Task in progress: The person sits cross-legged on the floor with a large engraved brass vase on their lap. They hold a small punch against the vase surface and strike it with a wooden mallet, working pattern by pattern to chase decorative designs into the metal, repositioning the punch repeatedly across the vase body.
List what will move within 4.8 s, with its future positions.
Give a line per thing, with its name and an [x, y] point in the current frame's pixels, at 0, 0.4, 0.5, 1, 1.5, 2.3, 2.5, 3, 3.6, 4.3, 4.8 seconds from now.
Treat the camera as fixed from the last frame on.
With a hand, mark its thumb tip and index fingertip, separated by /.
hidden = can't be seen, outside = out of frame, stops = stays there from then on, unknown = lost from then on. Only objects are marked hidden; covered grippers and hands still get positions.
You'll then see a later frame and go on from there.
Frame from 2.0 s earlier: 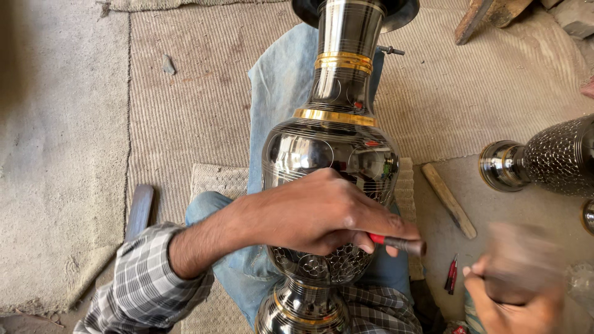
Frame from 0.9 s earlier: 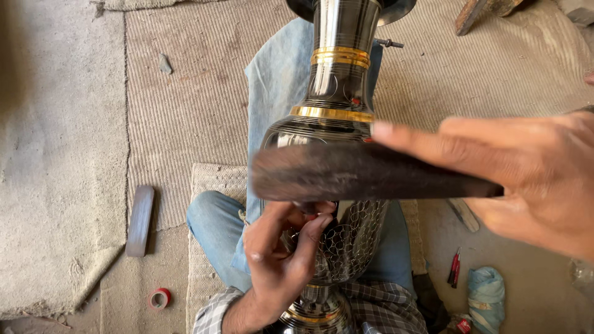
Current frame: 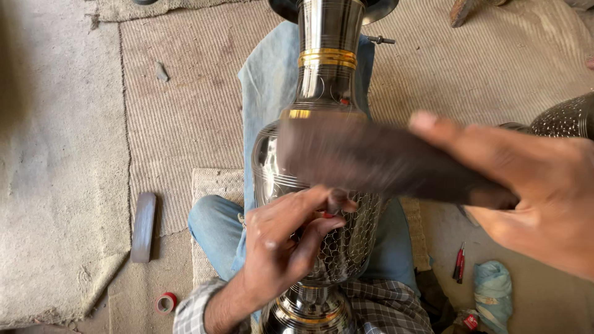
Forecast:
small metal punch with red band: [332, 206] [361, 201] [378, 219] [379, 236] [338, 205] [318, 210] [313, 211] [356, 217] [385, 229] [368, 205] [292, 206]
dark wooden mallet: [394, 165] [454, 199] [458, 221] [528, 256] [460, 154] [340, 190] [372, 176] [433, 200] [506, 275] [476, 180] [374, 161]
left hand: [337, 220]/[335, 205] [354, 219]/[377, 189] [352, 226]/[394, 203] [346, 228]/[404, 225] [335, 218]/[345, 194] [308, 220]/[268, 211] [324, 216]/[311, 203] [346, 229]/[358, 209] [366, 239]/[420, 226] [346, 217]/[375, 190] [313, 208]/[289, 193]
right hand: [462, 193]/[419, 130] [460, 238]/[482, 182] [454, 246]/[491, 202] [459, 243]/[479, 232] [464, 202]/[484, 130] [442, 180]/[351, 131] [451, 182]/[388, 127] [462, 231]/[476, 176] [433, 261]/[467, 254] [450, 225]/[468, 185] [454, 176]/[417, 115]

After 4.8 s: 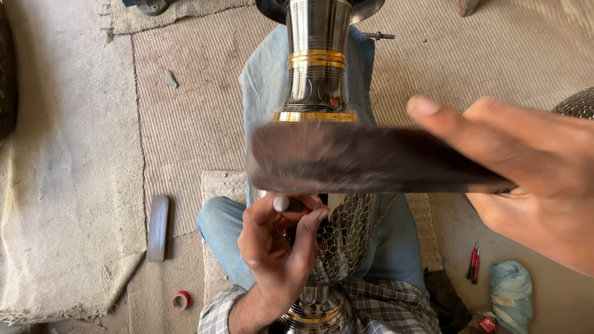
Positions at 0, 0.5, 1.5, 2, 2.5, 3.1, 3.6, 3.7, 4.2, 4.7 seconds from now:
small metal punch with red band: [293, 206] [320, 198] [380, 205] [383, 216] [380, 212] [383, 216] [276, 159] [257, 163] [329, 151] [393, 182]
dark wooden mallet: [376, 160] [439, 136] [450, 228] [482, 224] [472, 217] [527, 246] [499, 244] [502, 267] [500, 217] [591, 277]
left hand: [315, 208]/[290, 193] [331, 208]/[325, 190] [361, 227]/[403, 202] [358, 226]/[401, 204] [366, 226]/[399, 198] [361, 226]/[408, 203] [299, 174]/[299, 155] [281, 173]/[275, 153] [340, 175]/[331, 127] [379, 197]/[421, 157]
right hand: [460, 172]/[416, 111] [470, 172]/[434, 101] [438, 259]/[453, 232] [450, 248]/[469, 226] [460, 244]/[481, 220] [456, 249]/[490, 238] [417, 251]/[456, 235] [405, 250]/[476, 238] [431, 256]/[465, 222] [529, 253]/[551, 250]

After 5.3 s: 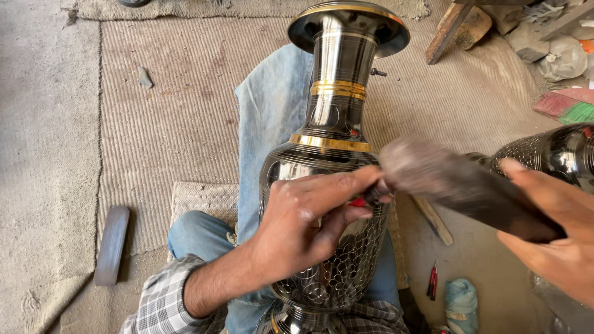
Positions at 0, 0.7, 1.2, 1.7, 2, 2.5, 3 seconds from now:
small metal punch with red band: [368, 197] [400, 250] [389, 210] [384, 206] [335, 192] [355, 197] [395, 227]
dark wooden mallet: [469, 193] [469, 268] [504, 239] [474, 210] [485, 127] [473, 175] [494, 237]
left hand: [364, 213]/[387, 168] [379, 258]/[437, 247] [369, 217]/[413, 185] [370, 219]/[401, 183] [344, 206]/[336, 168] [354, 213]/[354, 173] [359, 235]/[419, 207]
right hand: [498, 230]/[513, 190] [458, 285]/[476, 283] [474, 262]/[523, 243] [505, 232]/[511, 205] [504, 194]/[497, 122] [525, 196]/[509, 142] [511, 272]/[527, 266]

